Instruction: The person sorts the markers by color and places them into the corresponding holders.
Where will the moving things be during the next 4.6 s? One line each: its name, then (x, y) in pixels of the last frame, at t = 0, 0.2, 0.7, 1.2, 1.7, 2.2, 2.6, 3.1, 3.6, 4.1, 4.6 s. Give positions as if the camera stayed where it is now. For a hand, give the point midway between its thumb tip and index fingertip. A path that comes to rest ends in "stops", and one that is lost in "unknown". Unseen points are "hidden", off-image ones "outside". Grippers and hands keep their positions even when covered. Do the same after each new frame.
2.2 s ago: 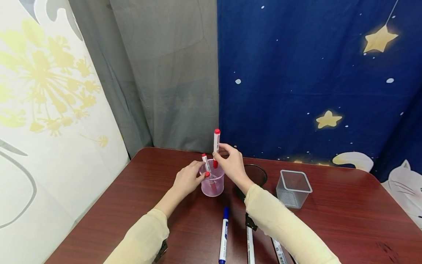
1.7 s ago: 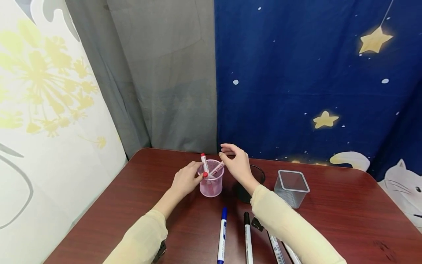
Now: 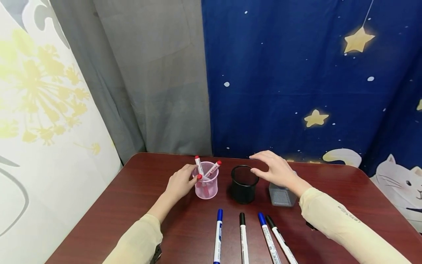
black-capped white marker: (244, 240) (244, 240) (244, 240) (244, 240) (244, 240) (244, 240) (244, 240) (244, 240) (245, 239) (244, 239) (242, 230)
left hand: (194, 172) (194, 172) (194, 172) (193, 168) (201, 168) (236, 203) (240, 236) (241, 252) (244, 254) (245, 258) (249, 263)
right hand: (247, 166) (249, 170) (251, 176) stops

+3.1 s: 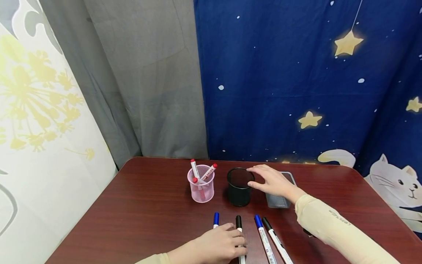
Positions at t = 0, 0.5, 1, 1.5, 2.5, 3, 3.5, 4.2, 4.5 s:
black-capped white marker: (241, 241) (241, 241) (240, 242) (239, 233) hidden hidden (258, 257) (247, 230) (243, 214)
left hand: (238, 255) (241, 257) (242, 261) outside outside outside (256, 258) (249, 231) (244, 214)

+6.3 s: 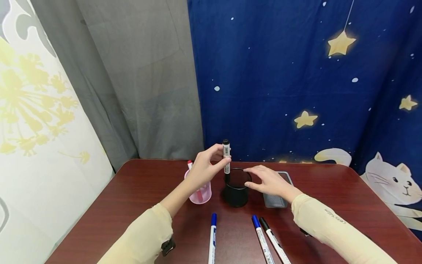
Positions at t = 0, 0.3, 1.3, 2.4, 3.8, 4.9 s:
black-capped white marker: (227, 161) (229, 157) (232, 165) (242, 185) stops
left hand: (226, 156) (228, 152) (231, 154) (229, 168) (278, 258) (282, 263)

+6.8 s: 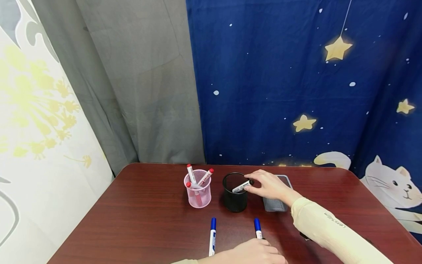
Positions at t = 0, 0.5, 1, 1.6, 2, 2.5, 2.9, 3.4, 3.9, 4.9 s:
black-capped white marker: (267, 240) (268, 247) (270, 255) (260, 228) (250, 209) (240, 187) (235, 174) (232, 167) (232, 166) (234, 185)
left hand: outside outside (272, 257) (260, 230) (251, 208) (241, 183) (235, 169) (231, 162) (231, 160) (229, 174)

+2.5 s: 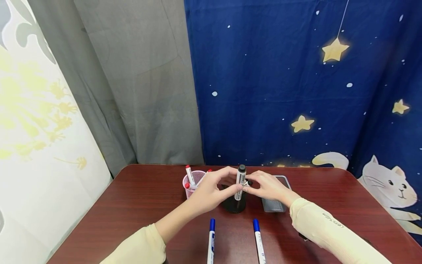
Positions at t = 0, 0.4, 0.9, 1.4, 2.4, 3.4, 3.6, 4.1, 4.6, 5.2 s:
black-capped white marker: (239, 187) (234, 175) (232, 168) (231, 168) (234, 187) stops
left hand: (240, 184) (233, 170) (230, 163) (229, 161) (228, 175) (221, 225) (221, 236) (215, 248) (214, 255) (216, 257)
right hand: (241, 184) (240, 184) (240, 184) (240, 185) (241, 185) (242, 185) (245, 185) (255, 185) (270, 184) (281, 186)

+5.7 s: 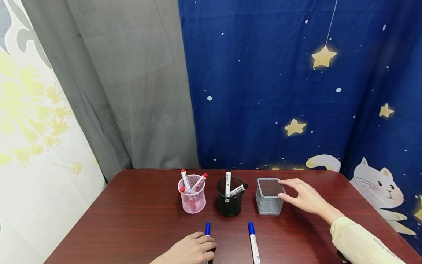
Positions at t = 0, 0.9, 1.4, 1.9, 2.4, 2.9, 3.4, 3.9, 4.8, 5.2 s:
blue-capped white marker: (208, 249) (214, 248) (228, 243) (249, 235) (262, 223) (265, 198) (264, 188) (265, 179) (266, 171) (267, 170)
left hand: (208, 258) (214, 252) (226, 243) (247, 233) (260, 223) (263, 204) (263, 190) (264, 180) (265, 171) (266, 170)

